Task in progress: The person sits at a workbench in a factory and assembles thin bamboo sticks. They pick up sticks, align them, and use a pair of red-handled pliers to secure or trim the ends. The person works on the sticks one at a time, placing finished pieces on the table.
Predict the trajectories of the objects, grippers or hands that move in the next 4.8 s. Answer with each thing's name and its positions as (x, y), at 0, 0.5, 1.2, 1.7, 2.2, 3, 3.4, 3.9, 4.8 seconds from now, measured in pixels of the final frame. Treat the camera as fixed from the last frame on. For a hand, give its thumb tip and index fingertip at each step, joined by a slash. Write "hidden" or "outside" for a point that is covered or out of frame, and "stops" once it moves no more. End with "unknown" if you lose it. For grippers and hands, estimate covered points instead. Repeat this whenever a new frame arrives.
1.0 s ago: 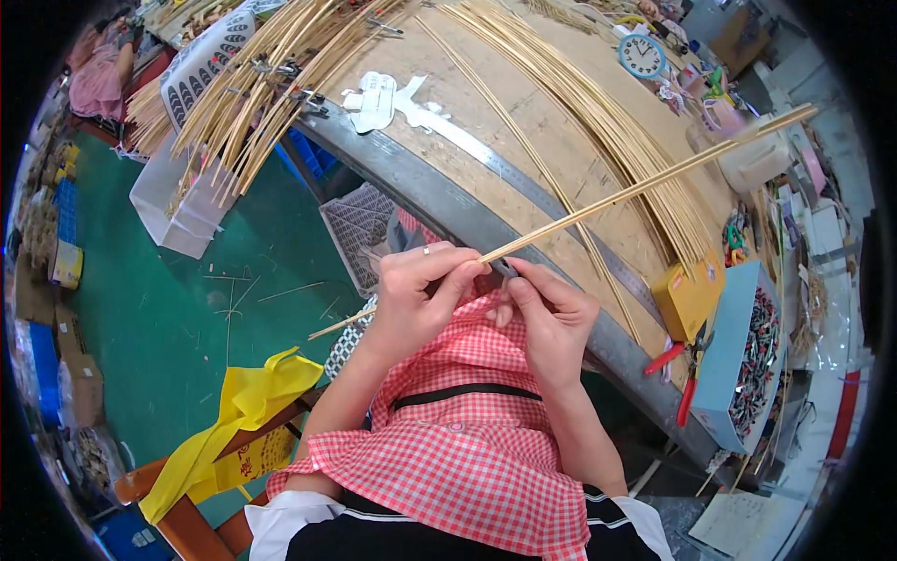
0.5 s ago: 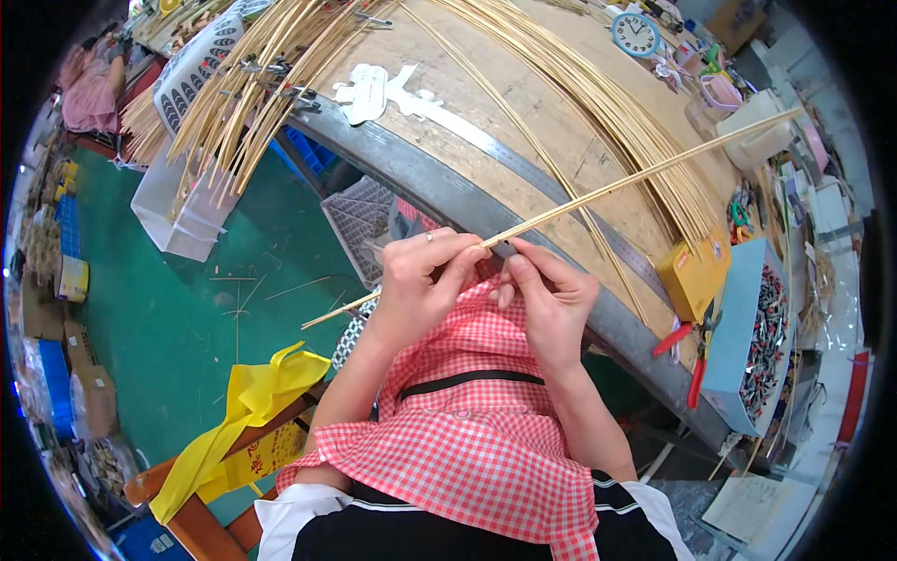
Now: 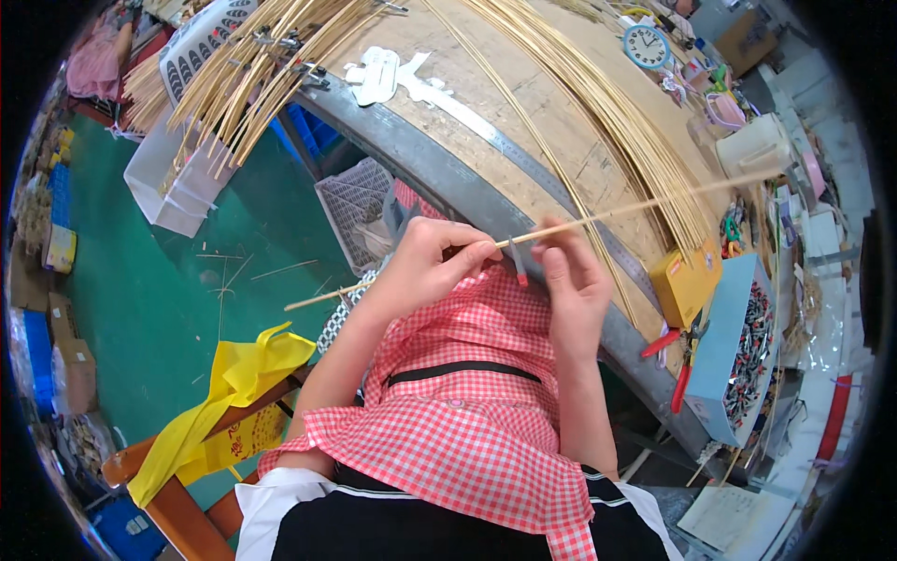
thin bamboo stick bundle: (516, 240) (509, 260) (492, 278) (509, 280) (507, 275) (460, 258) (454, 246) (461, 238) (529, 276)
small gray metal clip with red tip: (517, 262) (490, 277) hidden hidden hidden hidden hidden hidden (539, 289)
left hand: (489, 249)/(491, 254) (235, 157)/(230, 125) (497, 282)/(506, 268) (492, 292)/(498, 277) (486, 284)/(476, 289) (484, 264)/(488, 268) (478, 246)/(482, 251) (476, 241)/(482, 238) (516, 281)/(520, 276)
right hand: (550, 245)/(545, 224) (551, 254)/(543, 242) (465, 293)/(462, 279) (555, 283)/(551, 275) (577, 301)/(578, 286) (741, 344)/(744, 342) (763, 346)/(768, 340) (608, 289)/(603, 265) (577, 272)/(574, 254)

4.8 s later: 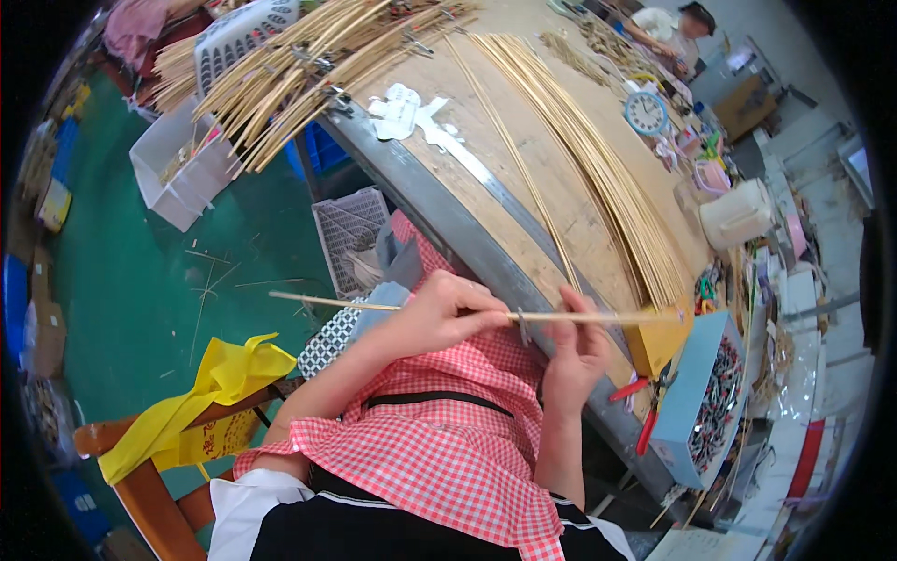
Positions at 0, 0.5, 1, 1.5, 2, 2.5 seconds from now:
thin bamboo stick bundle: (513, 317) (524, 272) (515, 255) (316, 41) (334, 39) (334, 39)
small gray metal clip with red tip: hidden hidden hidden (701, 372) (680, 322) hidden
left hand: (503, 319)/(506, 315) (368, 208)/(376, 187) (373, 221)/(374, 212) (235, 110)/(234, 109) (309, 149)/(310, 131) (439, 267)/(439, 261)
right hand: (558, 316)/(557, 300) (734, 365)/(724, 361) (738, 391)/(733, 374) (721, 370)/(715, 356) (680, 333)/(672, 327) (577, 299)/(584, 293)

